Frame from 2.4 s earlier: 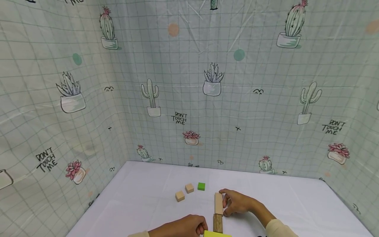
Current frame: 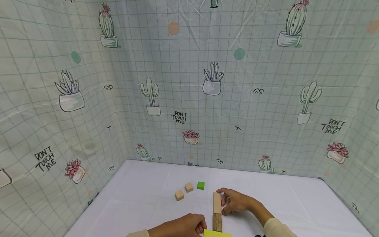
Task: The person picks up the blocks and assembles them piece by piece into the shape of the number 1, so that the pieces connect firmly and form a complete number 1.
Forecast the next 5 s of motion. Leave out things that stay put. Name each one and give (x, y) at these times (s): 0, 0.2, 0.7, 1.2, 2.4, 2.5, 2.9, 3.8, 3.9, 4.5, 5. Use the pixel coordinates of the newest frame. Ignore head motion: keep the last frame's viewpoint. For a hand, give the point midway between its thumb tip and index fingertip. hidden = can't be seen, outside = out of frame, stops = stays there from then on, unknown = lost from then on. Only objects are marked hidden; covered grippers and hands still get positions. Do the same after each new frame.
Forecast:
right hand: (220, 201) (220, 201) (220, 200) (220, 200) (221, 191) (220, 190) (214, 185) (207, 186) (207, 186) (205, 185) (203, 185)

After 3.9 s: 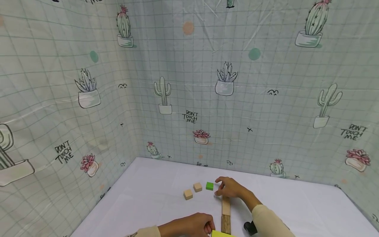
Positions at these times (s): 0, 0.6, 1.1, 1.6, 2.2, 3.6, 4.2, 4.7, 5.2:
green cube: (210, 186) (210, 186) (210, 186) (210, 185) (210, 186) (215, 187) (218, 187) (221, 187) (224, 187)
right hand: (216, 187) (214, 186) (212, 186) (212, 186) (212, 187) (216, 187) (220, 187) (222, 187) (225, 188)

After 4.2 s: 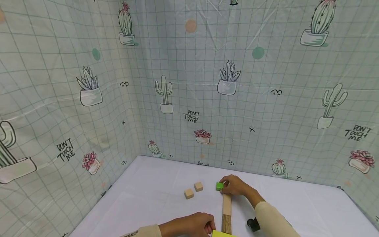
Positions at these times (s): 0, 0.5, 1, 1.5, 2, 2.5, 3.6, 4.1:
green cube: (219, 186) (222, 186) (225, 187) (229, 188) (231, 190) stops
right hand: (221, 187) (223, 187) (226, 188) (230, 189) (232, 191) stops

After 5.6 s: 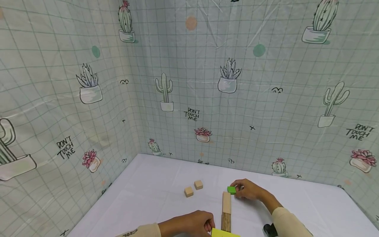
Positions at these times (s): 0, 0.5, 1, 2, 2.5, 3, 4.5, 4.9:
left hand: (213, 232) (213, 232) (213, 232) (211, 231) (209, 225) (205, 204) (198, 182) (199, 183)

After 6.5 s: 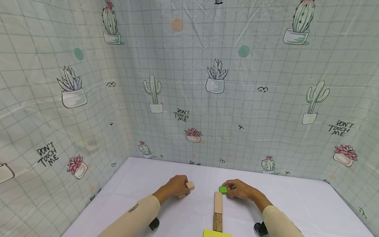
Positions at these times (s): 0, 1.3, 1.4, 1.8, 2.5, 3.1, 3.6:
pale wooden cube: (190, 186) (195, 185) (197, 185) (200, 187) (203, 188) (207, 188) (208, 188)
left hand: (190, 187) (195, 186) (196, 186) (200, 188) (203, 190) (206, 190) (207, 190)

